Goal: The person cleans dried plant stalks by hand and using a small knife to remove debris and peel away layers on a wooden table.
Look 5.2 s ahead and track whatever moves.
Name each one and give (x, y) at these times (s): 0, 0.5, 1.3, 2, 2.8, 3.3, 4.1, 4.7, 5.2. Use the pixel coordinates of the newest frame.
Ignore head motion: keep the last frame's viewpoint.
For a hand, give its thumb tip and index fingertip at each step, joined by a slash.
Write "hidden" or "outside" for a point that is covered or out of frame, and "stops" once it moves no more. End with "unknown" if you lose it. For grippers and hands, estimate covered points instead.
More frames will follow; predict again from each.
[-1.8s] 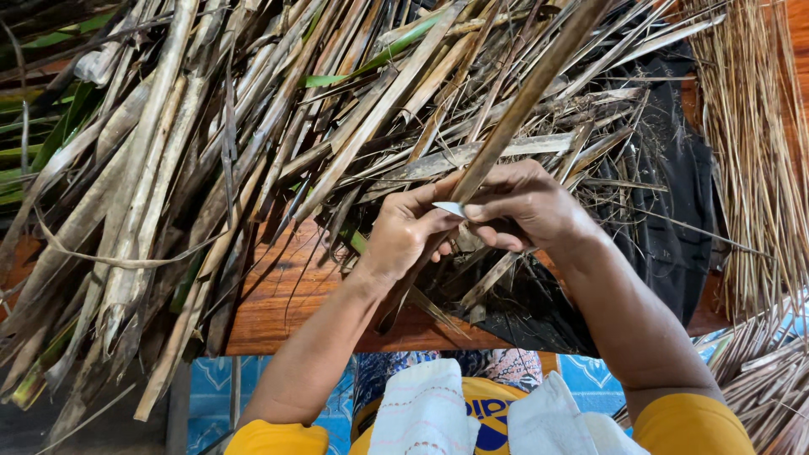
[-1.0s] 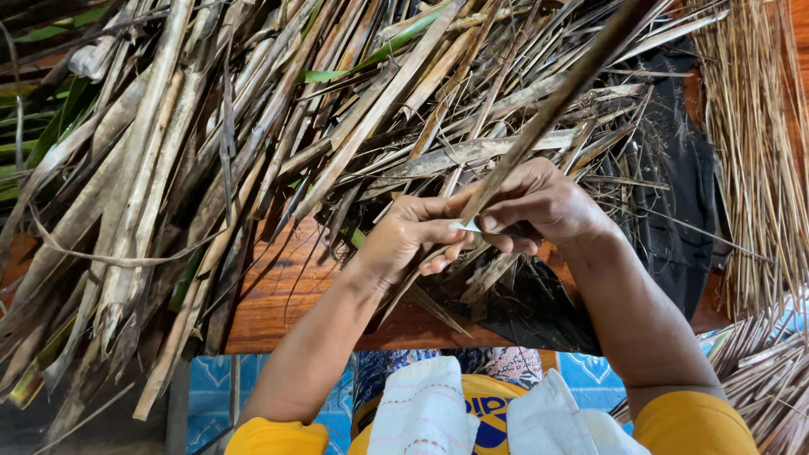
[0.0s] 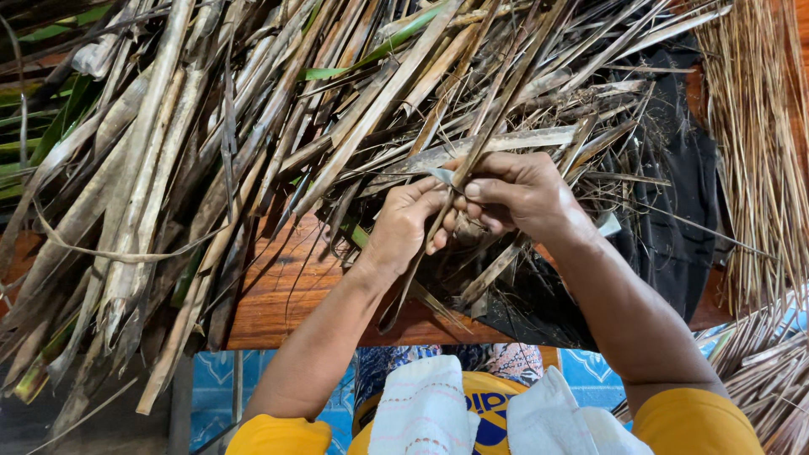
small knife: (455, 185) (462, 159) (461, 156) (496, 127) (469, 183) (469, 192) (481, 128) (460, 197) (456, 181)
dried palm leaf stalk: (488, 126) (482, 125) (480, 135) (462, 155) (480, 131) (507, 136) (486, 136) (505, 132) (504, 133)
left hand: (449, 195)/(460, 196) (452, 174)/(466, 182) (446, 174)/(454, 175) (440, 186)/(452, 193) (442, 185)/(453, 192) (448, 189)/(453, 197) (441, 180)/(449, 187) (443, 184)/(447, 179) (449, 186)/(447, 197)
right hand: (469, 189)/(451, 167) (480, 163)/(470, 136) (488, 169)/(457, 148) (507, 141)/(497, 115) (477, 186)/(449, 161) (488, 198)/(456, 169) (499, 151)/(485, 118) (475, 200)/(446, 160) (471, 192)/(450, 152)

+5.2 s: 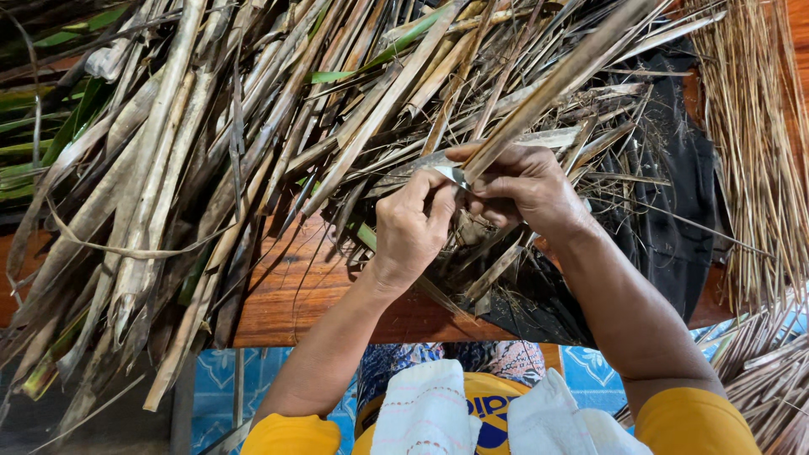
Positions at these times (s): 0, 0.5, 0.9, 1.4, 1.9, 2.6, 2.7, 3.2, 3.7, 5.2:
small knife: (459, 178) (489, 123) (511, 104) (447, 157) (475, 126) (537, 95) (582, 92) (571, 88) (522, 118) (574, 112)
dried palm leaf stalk: (506, 131) (498, 140) (488, 149) (456, 165) (427, 204) (405, 205) (383, 221) (363, 239) (337, 218) hidden
left hand: (453, 183)/(451, 194) (459, 185)/(464, 187) (438, 182)/(431, 167) (422, 215)/(426, 186) (396, 267)/(374, 230) (349, 265)/(357, 242) (324, 277)/(333, 251) (298, 301)/(310, 267) (308, 265)/(318, 256) (394, 317)/(374, 299)
right hand: (474, 189)/(453, 150) (515, 150)/(503, 130) (525, 137)/(520, 116) (471, 175)/(464, 164) (494, 150)/(490, 136) (548, 114)/(534, 99) (588, 94)/(576, 77) (578, 97)/(566, 78) (534, 131)/(518, 114) (556, 87)/(558, 91)

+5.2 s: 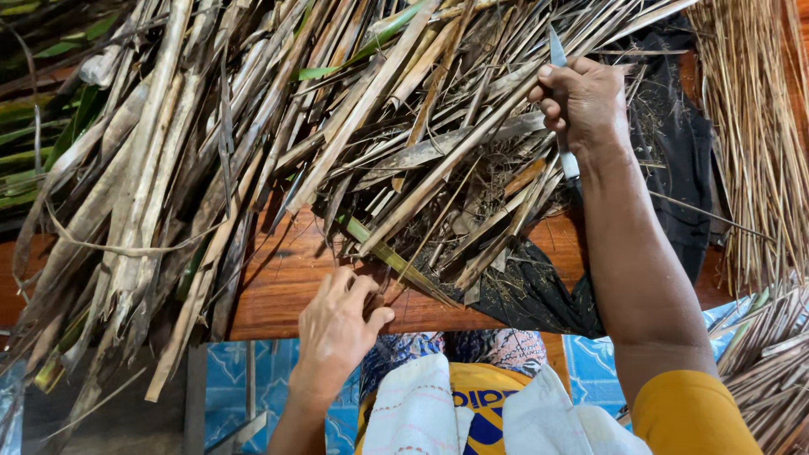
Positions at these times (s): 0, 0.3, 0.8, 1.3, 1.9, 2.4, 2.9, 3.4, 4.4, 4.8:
small knife: (562, 95) (564, 102) (557, 118) (568, 120) (571, 89) (592, 88) (577, 101) (477, 139) (484, 140) (473, 145)
dried palm leaf stalk: hidden hidden hidden hidden hidden (450, 174) (418, 168) (432, 155) (444, 150) (460, 154)
long brown leaf strips: (461, 152) (473, 158) (487, 172) (492, 170) (493, 158) hidden hidden hidden hidden hidden
left hand: (389, 309)/(369, 292) (294, 275)/(291, 270) (169, 240)/(156, 241) (51, 366)/(63, 350) (379, 140)/(393, 124) (456, 179)/(475, 165) (440, 127)/(450, 127) (459, 149)/(462, 141) (440, 150)/(453, 141) (463, 156)/(465, 156)
right hand: (543, 70)/(546, 74) (544, 80)/(556, 86) (535, 90)/(538, 98) (550, 87)/(550, 94) (552, 92)/(553, 82) (598, 53)/(584, 56) (591, 53)/(576, 43) (486, 146)/(468, 120) (498, 144)/(473, 119) (482, 151)/(460, 123)

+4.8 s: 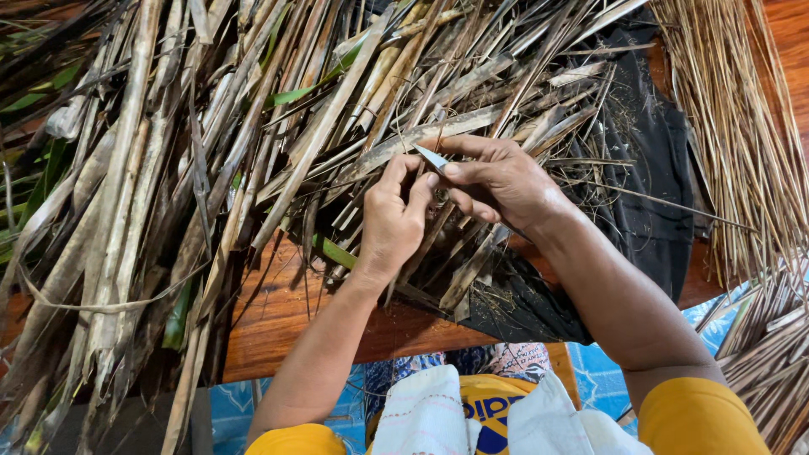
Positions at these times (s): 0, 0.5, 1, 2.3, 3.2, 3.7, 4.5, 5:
small knife: (440, 164) (473, 112) (442, 165) (444, 167) (472, 121) (437, 168) stops
dried palm leaf stalk: (427, 174) (429, 200) (422, 174) (427, 173) (410, 223) (397, 217) (414, 170) (418, 168)
left hand: (431, 176)/(433, 176) (440, 188)/(443, 190) (423, 171)/(428, 173) (426, 173)/(429, 167) (426, 194)/(442, 196) (411, 188)/(427, 188) (412, 175)/(423, 176) (407, 174)/(418, 178)
right hand: (448, 171)/(424, 144) (487, 122)/(469, 110) (450, 171)/(423, 146) (456, 173)/(435, 150) (485, 132)/(465, 132) (453, 171)/(427, 158) (454, 174)/(426, 150) (458, 168)/(435, 152)

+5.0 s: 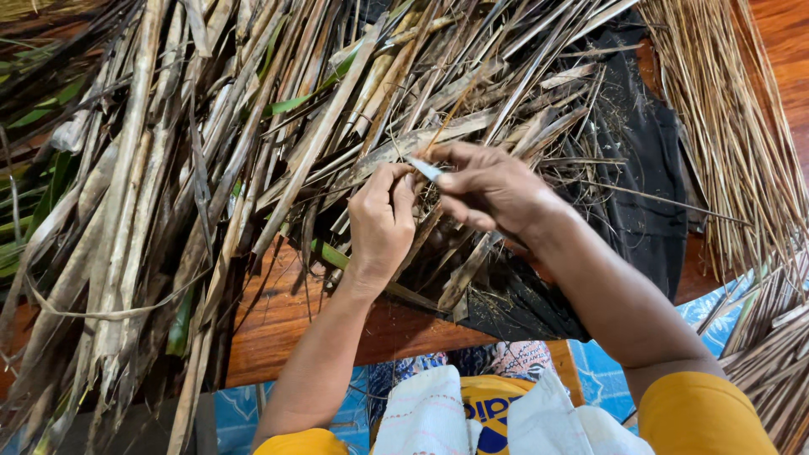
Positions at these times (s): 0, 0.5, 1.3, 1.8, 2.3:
small knife: (434, 174) (504, 106) (401, 212) (428, 153) (457, 131)
dried palm leaf stalk: (415, 171) (406, 196) (387, 214) (383, 222) (379, 239)
left hand: (403, 176)/(414, 180) (424, 205)/(409, 197) (383, 219)/(385, 212) (380, 232)/(383, 227) (375, 248)/(380, 242)
right hand: (454, 169)/(430, 154) (507, 115)/(487, 96) (413, 218)/(387, 197) (441, 165)/(417, 146) (460, 135)/(432, 128)

